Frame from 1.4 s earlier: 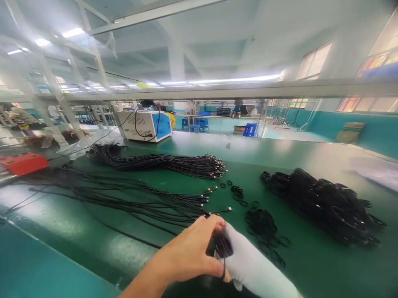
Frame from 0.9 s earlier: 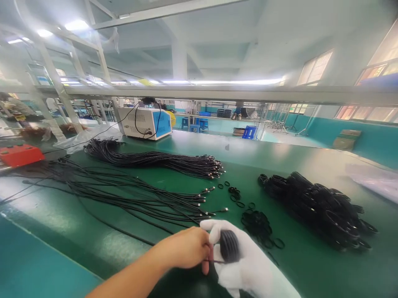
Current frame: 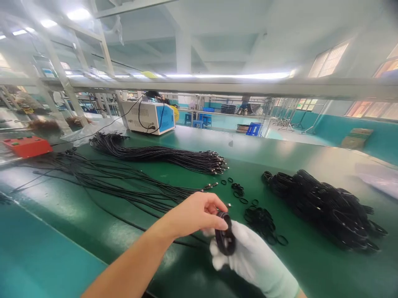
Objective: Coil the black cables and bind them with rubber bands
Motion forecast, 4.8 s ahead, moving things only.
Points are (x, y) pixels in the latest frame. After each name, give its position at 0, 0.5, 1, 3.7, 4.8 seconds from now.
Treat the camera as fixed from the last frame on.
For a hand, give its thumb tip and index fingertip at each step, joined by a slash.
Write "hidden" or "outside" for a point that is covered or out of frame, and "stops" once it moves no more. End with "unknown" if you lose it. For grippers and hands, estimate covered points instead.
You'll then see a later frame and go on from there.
left hand: (228, 227)/(230, 217) (221, 231)/(218, 232) (220, 231)/(218, 232) (214, 220)/(216, 218) (143, 245)/(143, 244)
right hand: (231, 230)/(211, 226) (219, 243)/(209, 222) (215, 242)/(209, 222) outside/(396, 185) unknown

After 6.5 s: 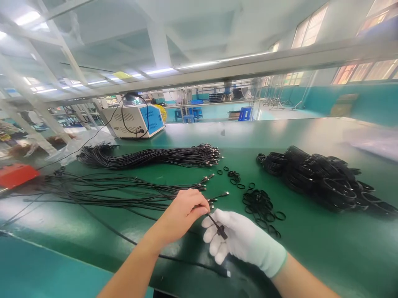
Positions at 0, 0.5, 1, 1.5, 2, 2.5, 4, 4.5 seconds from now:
black cable: (210, 217) (200, 193) (214, 215) (232, 203) (230, 230) (239, 215) (229, 228) (221, 240)
left hand: (205, 206)/(209, 215) (192, 187)/(195, 194) (219, 197)/(221, 208) (203, 213)/(206, 217) (218, 215)/(219, 222) (209, 222)/(211, 230) (198, 225)/(202, 232) (209, 246)/(206, 256)
right hand: (216, 211)/(205, 226) (232, 199)/(226, 198) (221, 215)/(206, 233) (270, 180)/(257, 181) (235, 224)/(212, 230) (242, 191)/(233, 194) (234, 226)/(221, 219) (214, 237)/(204, 227)

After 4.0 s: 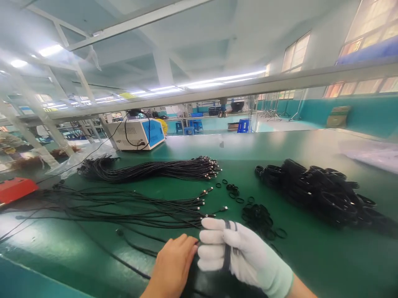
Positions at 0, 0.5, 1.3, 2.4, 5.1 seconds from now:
black cable: (228, 248) (219, 262) (226, 241) (220, 283) (215, 294)
left hand: (196, 245)/(201, 253) (207, 270)/(203, 281) (194, 264)/(204, 264) (212, 261)/(206, 262) (208, 283)/(226, 278)
right hand: (230, 247)/(218, 239) (211, 259)/(202, 247) (222, 222)/(212, 214) (213, 271)/(199, 284) outside/(195, 283)

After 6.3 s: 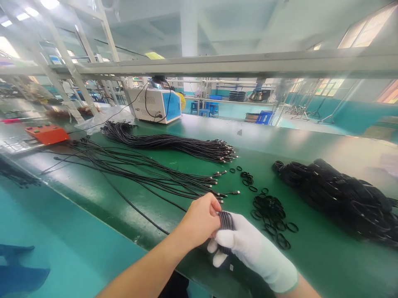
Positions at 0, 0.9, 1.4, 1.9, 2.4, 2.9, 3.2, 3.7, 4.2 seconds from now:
black cable: (226, 228) (281, 198) (263, 199) (254, 209) (236, 219) (268, 212) (264, 218) (251, 221) (240, 206)
black rubber band: hidden hidden (248, 203) (238, 223) (242, 240) (251, 225) (258, 217) (252, 220) hidden
left hand: (220, 220)/(220, 213) (255, 214)/(259, 214) (250, 199)/(243, 206) (224, 233)/(232, 233) (244, 247)/(241, 214) (233, 223)/(235, 225) (249, 207)/(239, 199) (252, 210)/(257, 203) (240, 195)/(236, 200)
right hand: (215, 235)/(211, 233) (277, 187)/(264, 184) (258, 195)/(249, 190) (248, 223)/(238, 205) (227, 232)/(225, 198) (268, 235)/(251, 209) (272, 238)/(248, 209) (259, 212)/(229, 213) (236, 214)/(229, 201)

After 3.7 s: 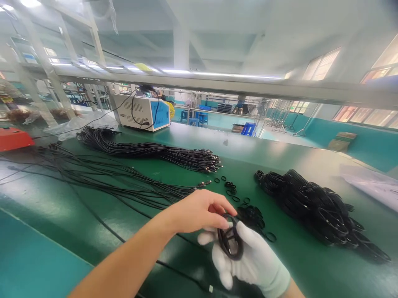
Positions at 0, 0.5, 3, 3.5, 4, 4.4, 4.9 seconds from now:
black cable: (229, 238) (221, 221) hidden hidden hidden hidden hidden
black cable: (137, 211) (137, 211) (137, 211) (137, 211) (181, 191) (207, 233) (215, 218)
left hand: (230, 226)/(236, 217) (221, 210)/(217, 214) (180, 232)/(185, 228) (173, 253)/(169, 251) (171, 188)/(173, 190) (208, 220)/(210, 232) (207, 214)/(212, 221)
right hand: (236, 228)/(209, 229) (216, 231)/(211, 215) unknown

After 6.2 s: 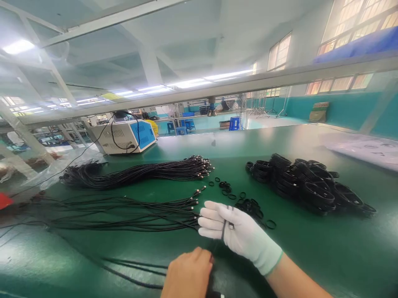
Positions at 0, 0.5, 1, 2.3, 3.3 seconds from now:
black cable: (224, 231) (217, 262) (222, 233) (212, 263) (220, 234)
left hand: (204, 255)/(208, 262) (207, 236)/(209, 238) (204, 263)/(206, 268) (202, 265)/(196, 272) (201, 261)/(207, 269)
right hand: (221, 209)/(214, 213) (215, 265)/(194, 262) (213, 220)/(209, 216) (202, 275)/(197, 277) (216, 215)/(207, 208)

